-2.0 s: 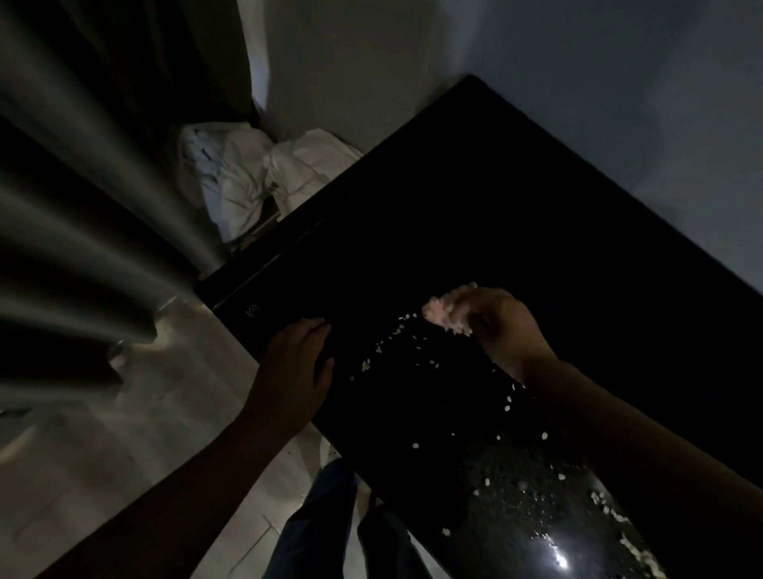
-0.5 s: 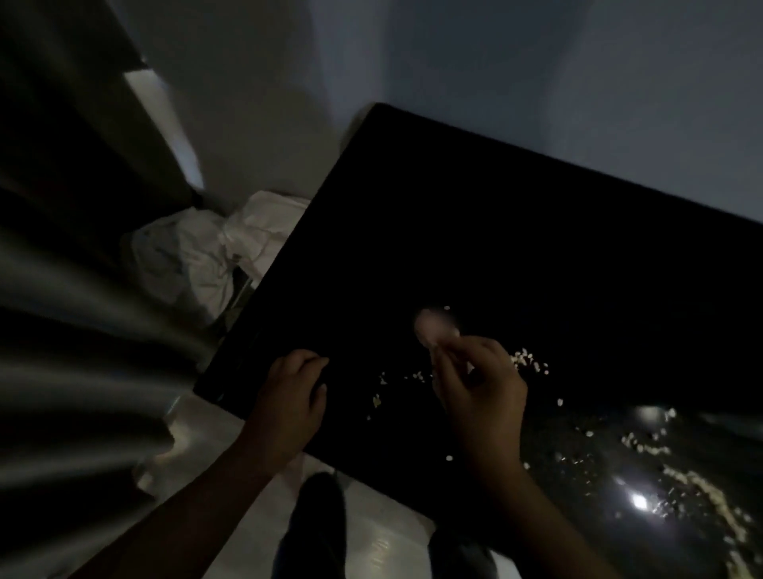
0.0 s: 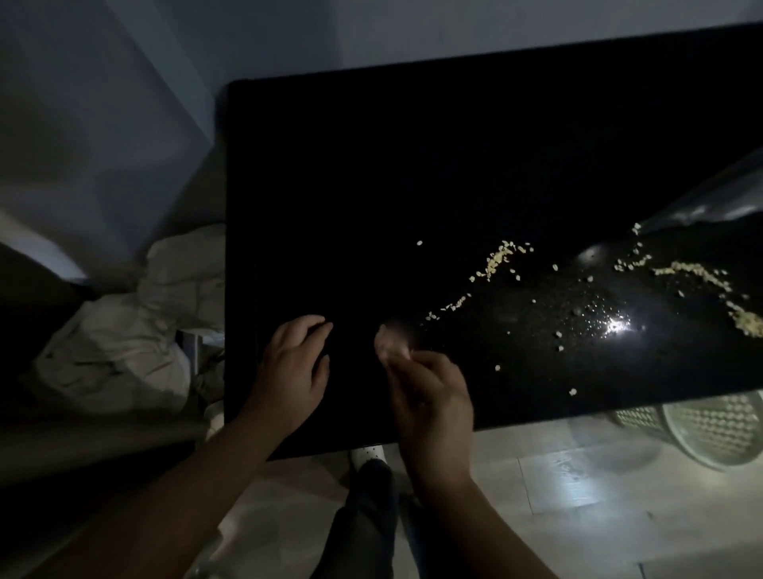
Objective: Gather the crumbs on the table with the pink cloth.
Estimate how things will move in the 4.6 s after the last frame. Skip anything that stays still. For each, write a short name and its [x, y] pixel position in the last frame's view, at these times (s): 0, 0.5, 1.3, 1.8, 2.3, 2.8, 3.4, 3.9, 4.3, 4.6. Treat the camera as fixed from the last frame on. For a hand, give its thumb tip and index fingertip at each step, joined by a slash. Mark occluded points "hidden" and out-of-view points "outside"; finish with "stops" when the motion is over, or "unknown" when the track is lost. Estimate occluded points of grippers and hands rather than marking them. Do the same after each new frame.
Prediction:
pink cloth: [393, 346] [471, 340] [440, 311] [366, 330] [463, 302] [393, 221] [518, 268] [468, 340] [496, 350] [566, 340]
yellow crumbs: [620, 272] [624, 286] [611, 279] [597, 276] [615, 276] [608, 266] [655, 277] [642, 279] [652, 284] [652, 284]
left hand: [323, 357]/[327, 325] [328, 361]/[329, 326] [334, 339]/[340, 312] [314, 312]/[323, 295] [337, 316]/[345, 296] [341, 308]/[347, 290] [357, 318]/[359, 295] [365, 338]/[373, 313] [394, 351]/[403, 324] [400, 346]/[410, 319]
right hand: [390, 374]/[387, 349] [468, 368]/[470, 352] [436, 334]/[438, 321] [361, 351]/[361, 332] [459, 326]/[461, 313] [390, 234]/[389, 225] [516, 278]/[518, 272] [462, 365]/[467, 346] [496, 378]/[500, 363] [561, 361]/[567, 346]

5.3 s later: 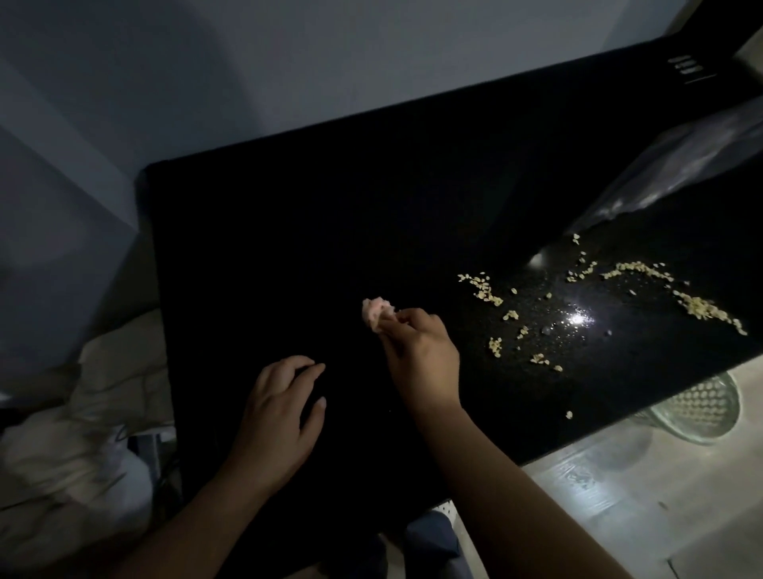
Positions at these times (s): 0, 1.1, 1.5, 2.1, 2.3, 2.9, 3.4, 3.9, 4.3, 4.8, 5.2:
pink cloth: [379, 315] [450, 269] [511, 279] [512, 372] [551, 343] [472, 359] [569, 314] [558, 377] [588, 316] [508, 274] [563, 270]
yellow crumbs: [590, 289] [630, 285] [669, 272] [631, 298] [637, 292] [635, 294] [646, 281] [645, 294] [654, 283] [669, 285] [664, 278]
left hand: [325, 394]/[321, 364] [368, 361]/[358, 332] [383, 367]/[371, 329] [422, 387]/[422, 355] [429, 386]/[428, 350] [409, 376]/[409, 347] [418, 380]/[414, 343] [430, 384]/[424, 342] [440, 377]/[430, 337] [450, 346]/[429, 322] [454, 327]/[439, 311]
right hand: [378, 334]/[376, 324] [451, 280]/[450, 276] [513, 292]/[512, 282] [523, 401]/[521, 385] [568, 370]/[565, 357] [475, 382]/[476, 365] [576, 330]/[575, 320] [574, 405]/[571, 387] [604, 335]/[601, 322] [509, 285]/[507, 278] [563, 285]/[564, 276]

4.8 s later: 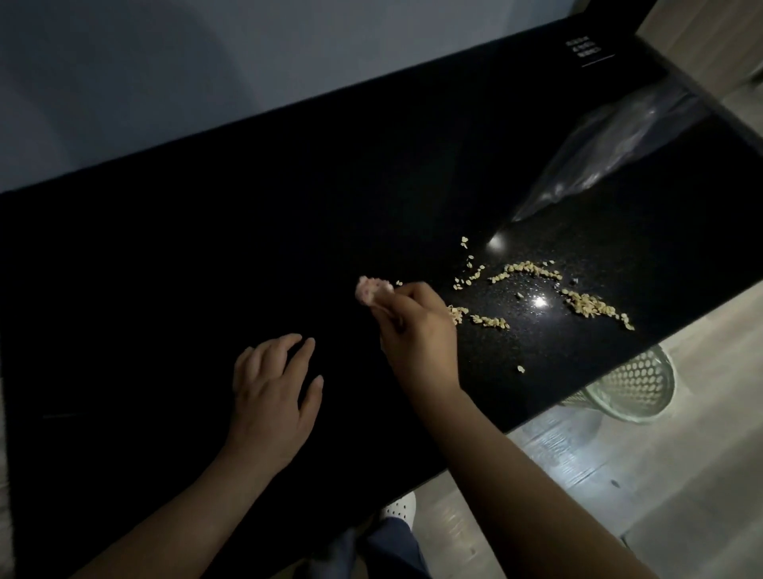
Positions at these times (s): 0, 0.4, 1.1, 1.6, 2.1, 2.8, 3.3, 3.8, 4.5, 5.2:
pink cloth: [374, 293] [445, 280] [474, 337] [458, 309] [521, 302] [438, 257] [461, 221] [496, 252] [488, 350] [524, 297]
yellow crumbs: [531, 294] [537, 282] [531, 290] [540, 282] [548, 282] [554, 284] [572, 283] [594, 298] [566, 290] [587, 280]
left hand: [318, 376]/[307, 348] [315, 357]/[315, 335] [351, 354]/[351, 320] [376, 336]/[375, 303] [390, 347]/[378, 302] [383, 328]/[361, 294] [387, 322]/[367, 288] [386, 324]/[365, 290] [387, 328]/[373, 293] [421, 333]/[416, 298]
right hand: [375, 305]/[375, 297] [445, 295]/[448, 285] [477, 365]/[476, 351] [462, 328]/[460, 318] [534, 322]/[533, 310] [439, 274]/[440, 266] [460, 232]/[462, 223] [500, 269]/[498, 263] [499, 381]/[496, 362] [538, 313]/[533, 301]

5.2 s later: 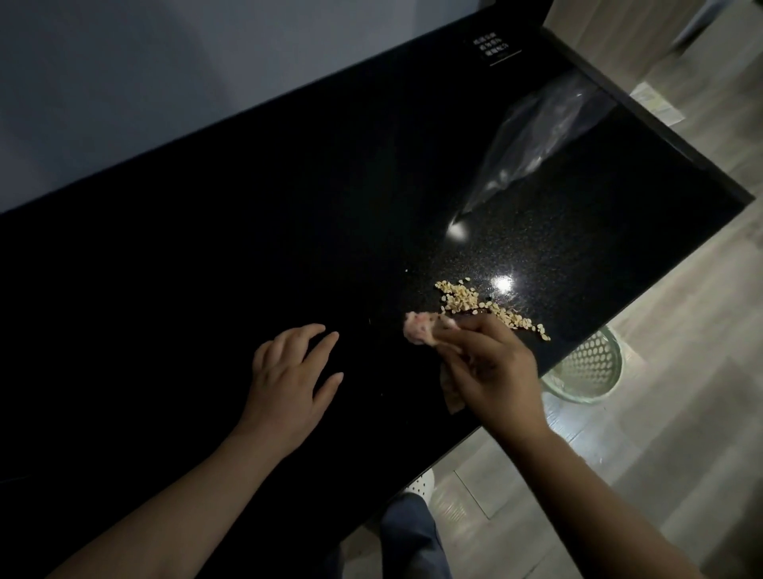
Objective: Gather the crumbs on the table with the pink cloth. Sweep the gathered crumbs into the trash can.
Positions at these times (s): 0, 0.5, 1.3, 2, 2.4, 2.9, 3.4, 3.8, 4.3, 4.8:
pink cloth: [429, 330] [397, 273] [446, 365] [477, 319] [458, 295] [446, 286] [389, 273] [492, 253] [600, 319] outside
yellow crumbs: [486, 307] [501, 315] [499, 311] [516, 291] [518, 291] [544, 276] [538, 277] [570, 299] [536, 278] [536, 278]
left hand: [337, 373]/[332, 335] [339, 372]/[321, 331] [353, 368]/[325, 328] [369, 360]/[334, 317] [368, 362]/[333, 319] [350, 355]/[324, 319] [304, 376]/[295, 343] [351, 364]/[342, 329] [429, 357]/[423, 320] [546, 426]/[555, 380]
right hand: [443, 345]/[438, 332] [400, 288]/[399, 281] [458, 381]/[454, 368] [492, 334]/[485, 322] [466, 314]/[464, 300] [450, 304]/[448, 286] [390, 289]/[389, 281] [495, 267]/[493, 256] [599, 337]/[610, 311] outside

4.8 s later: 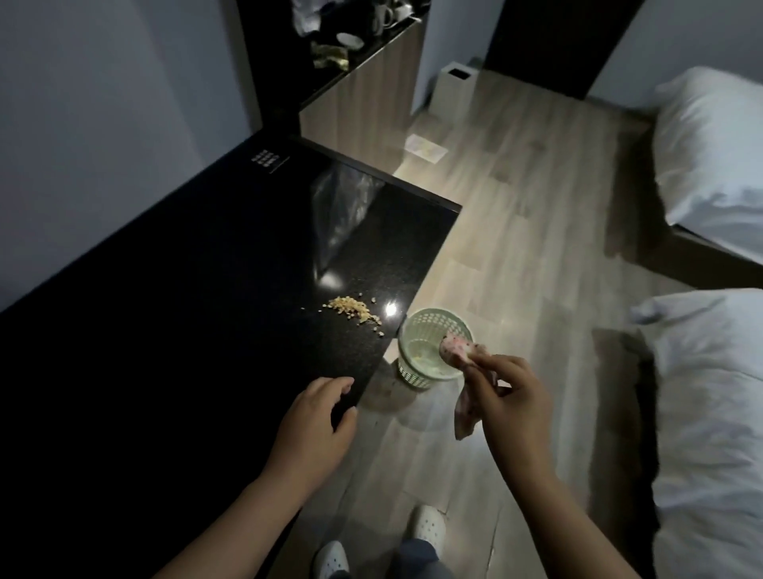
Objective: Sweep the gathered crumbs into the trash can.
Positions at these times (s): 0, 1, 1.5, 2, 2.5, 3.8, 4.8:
pink cloth: [463, 358] [543, 301] [511, 319] [479, 327] [478, 327] [494, 306] [409, 287]
green plastic trash can: [432, 347] [432, 347] [432, 347] [444, 342] [450, 354] [504, 428] [445, 383]
left hand: [354, 402]/[352, 371] [475, 344]/[464, 334] [452, 355]/[439, 352] [434, 366]/[417, 363] [429, 362]/[418, 362] [459, 441]/[431, 446] [432, 426]/[405, 432]
right hand: [469, 368]/[467, 358] [548, 304]/[545, 297] [516, 320]/[512, 320] [483, 328]/[481, 326] [481, 328]/[480, 325] [502, 306]/[492, 301] [417, 285]/[405, 281]

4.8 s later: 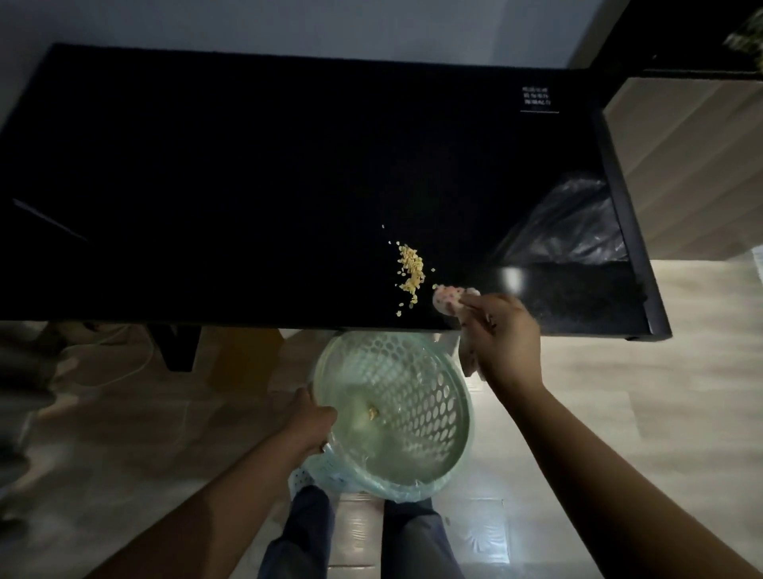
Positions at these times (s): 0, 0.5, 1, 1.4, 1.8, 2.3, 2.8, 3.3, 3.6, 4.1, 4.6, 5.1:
pink cloth: [457, 303] [442, 246] [397, 355] [402, 296] [396, 206] [380, 247] [366, 338] [346, 304] [394, 297] [438, 235] [373, 345] [426, 410]
yellow crumbs: [411, 270] [411, 270] [400, 276] [400, 264] [399, 277] [394, 289] [361, 371] [358, 387] [365, 387] [371, 384] [360, 397] [361, 416]
green plastic trash can: [389, 413] [397, 389] [388, 378] [381, 377] [382, 376] [383, 378] [367, 383] [366, 383] [375, 385] [383, 385] [365, 391] [372, 409]
left hand: [333, 416]/[322, 392] [339, 401]/[327, 384] [334, 389]/[323, 374] [326, 389]/[317, 373] [322, 387]/[315, 373] [323, 389]/[318, 375] [315, 390]/[307, 376] [310, 390]/[304, 376] [317, 389]/[312, 375] [324, 387]/[319, 374] [310, 397]/[305, 382] [321, 406]/[316, 389]
right hand: [464, 310]/[462, 296] [448, 248]/[445, 243] [407, 363]/[398, 358] [413, 302]/[408, 293] [400, 206]/[399, 204] [395, 256]/[381, 252] [382, 347]/[369, 339] [365, 312]/[352, 308] [409, 307]/[398, 297] [449, 250]/[436, 238] [383, 357]/[377, 342] [436, 424]/[434, 409]

